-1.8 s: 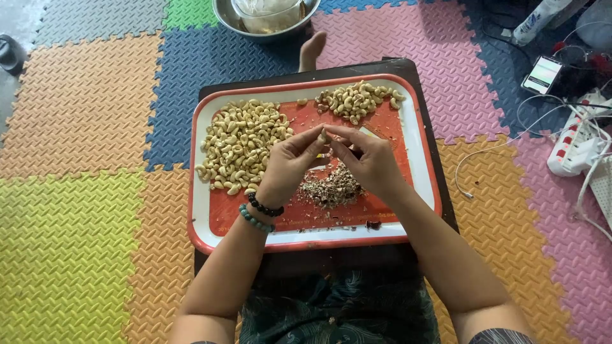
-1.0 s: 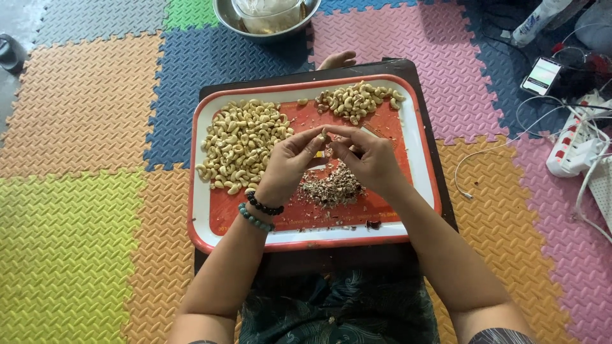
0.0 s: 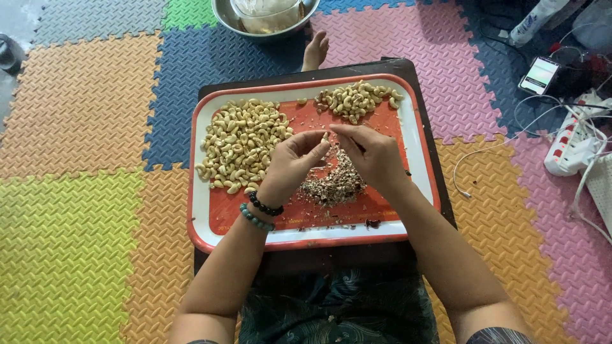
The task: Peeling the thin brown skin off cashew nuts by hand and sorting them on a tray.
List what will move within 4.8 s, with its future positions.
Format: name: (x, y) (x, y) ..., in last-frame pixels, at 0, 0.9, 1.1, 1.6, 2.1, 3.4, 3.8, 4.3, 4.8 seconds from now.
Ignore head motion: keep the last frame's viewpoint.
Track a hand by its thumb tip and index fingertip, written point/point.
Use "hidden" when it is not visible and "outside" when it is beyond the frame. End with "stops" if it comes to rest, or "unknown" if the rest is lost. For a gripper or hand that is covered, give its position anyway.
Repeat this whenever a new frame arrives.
small black-handled knife: (361, 148) (362, 150) (360, 150) (359, 149) (358, 153) (363, 125) (363, 134) (355, 148) (355, 151)
left hand: (329, 144)/(326, 133) (332, 148)/(322, 134) (330, 144)/(324, 130) (331, 146)/(321, 133) (327, 147)/(322, 139) (314, 138)/(316, 123) (321, 141)/(322, 125) (323, 143)/(319, 123) (318, 143)/(318, 132)
right hand: (341, 132)/(331, 122) (337, 136)/(329, 131) (336, 141)/(329, 128) (337, 141)/(332, 129) (331, 144)/(325, 132) (340, 131)/(334, 101) (332, 138)/(334, 102) (332, 140)/(325, 123) (331, 140)/(324, 131)

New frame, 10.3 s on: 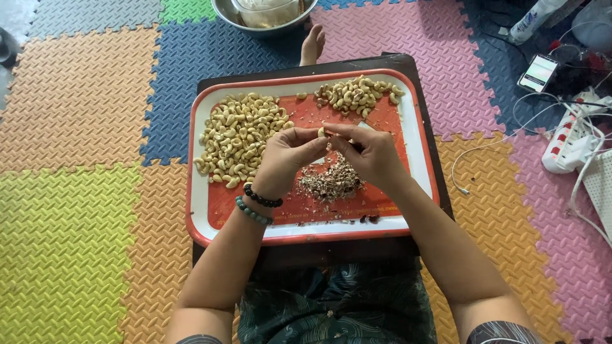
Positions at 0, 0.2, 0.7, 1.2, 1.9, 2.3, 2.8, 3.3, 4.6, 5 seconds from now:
small black-handled knife: (357, 144) (360, 143) (360, 141) (355, 146) (357, 143) (357, 143) (363, 136) (427, 113) (354, 143) (356, 143)
cashew nut: (394, 98) (394, 98) (394, 98) (394, 98) (394, 98) (394, 98) (394, 98) (395, 95) (323, 129) (323, 131)
left hand: (324, 141)/(317, 134) (325, 142)/(318, 136) (325, 139)/(318, 130) (323, 136)/(320, 127) (314, 128)/(320, 124) (318, 130)/(322, 128) (313, 130)/(322, 122) (299, 129)/(300, 121) (324, 134)/(321, 131) (324, 137)/(319, 132)
right hand: (333, 136)/(327, 125) (336, 134)/(330, 125) (337, 131)/(330, 123) (331, 133)/(326, 122) (331, 136)/(328, 119) (334, 131)/(327, 121) (344, 129)/(334, 117) (395, 102)/(399, 75) (330, 135)/(326, 119) (334, 136)/(327, 124)

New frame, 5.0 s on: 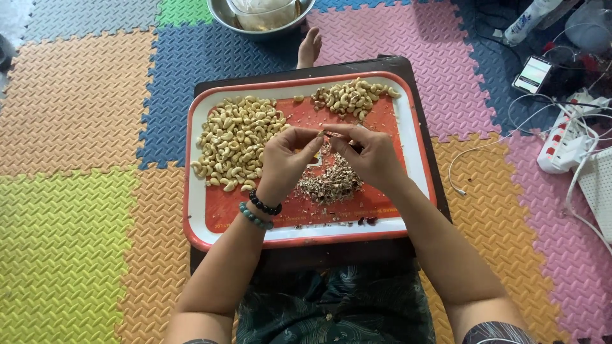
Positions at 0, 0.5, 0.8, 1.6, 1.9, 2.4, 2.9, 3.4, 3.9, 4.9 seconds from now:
left hand: (323, 139)/(317, 134) (318, 137)/(317, 131) (322, 139)/(317, 132) (323, 139)/(318, 133) (324, 138)/(320, 128) (323, 138)/(321, 122) (322, 138)/(322, 128) (313, 134)/(320, 135) (322, 148)/(325, 149) (325, 155)/(325, 160)
right hand: (333, 138)/(326, 127) (339, 133)/(331, 124) (329, 142)/(325, 126) (334, 137)/(328, 125) (338, 132)/(330, 121) (331, 137)/(328, 119) (329, 136)/(325, 123) (338, 127)/(333, 108) (359, 113)/(370, 81) (343, 151)/(341, 110)

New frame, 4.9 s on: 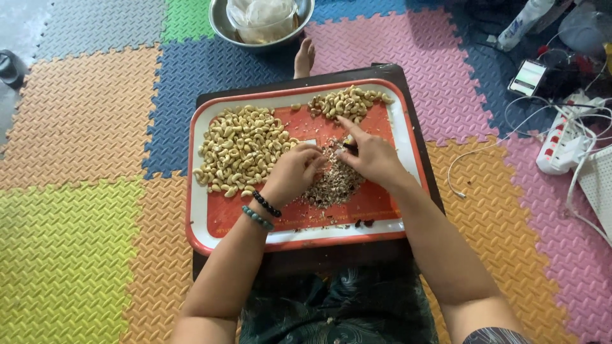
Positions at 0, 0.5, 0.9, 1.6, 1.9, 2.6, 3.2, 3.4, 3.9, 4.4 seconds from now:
small black-handled knife: (351, 147) (361, 133) (372, 116) (365, 119) (366, 124) (348, 143) (378, 120) (356, 136) (345, 140) (349, 141)
left hand: (325, 158)/(325, 164) (326, 164)/(324, 168) (328, 165)/(325, 170) (327, 166)/(326, 168) (327, 159)/(327, 161) (321, 149)/(322, 144) (315, 143)/(317, 141) (318, 143)/(318, 141) (321, 147)/(322, 144) (321, 149)/(321, 143)
right hand: (342, 155)/(340, 115) (351, 126)/(363, 91) (353, 114)/(375, 65) (351, 125)/(371, 67) (347, 126)/(358, 78) (325, 155)/(325, 115) (354, 116)/(384, 63) (327, 144)/(329, 101) (322, 152)/(323, 113) (324, 148)/(326, 111)

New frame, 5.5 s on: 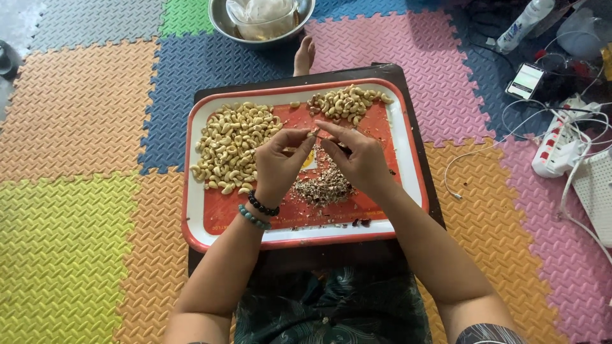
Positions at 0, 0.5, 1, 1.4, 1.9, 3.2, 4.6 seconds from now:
small black-handled knife: (346, 150) (351, 152) (350, 147) (346, 151) (348, 152) (412, 112) (345, 151)
cashew nut: (385, 97) (385, 97) (385, 97) (385, 97) (385, 97) (384, 97) (313, 132)
right hand: (321, 139)/(318, 119) (321, 141)/(314, 132) (328, 135)/(321, 126) (323, 143)/(317, 130) (321, 139)/(313, 135) (383, 104)/(383, 81) (323, 143)/(319, 128)

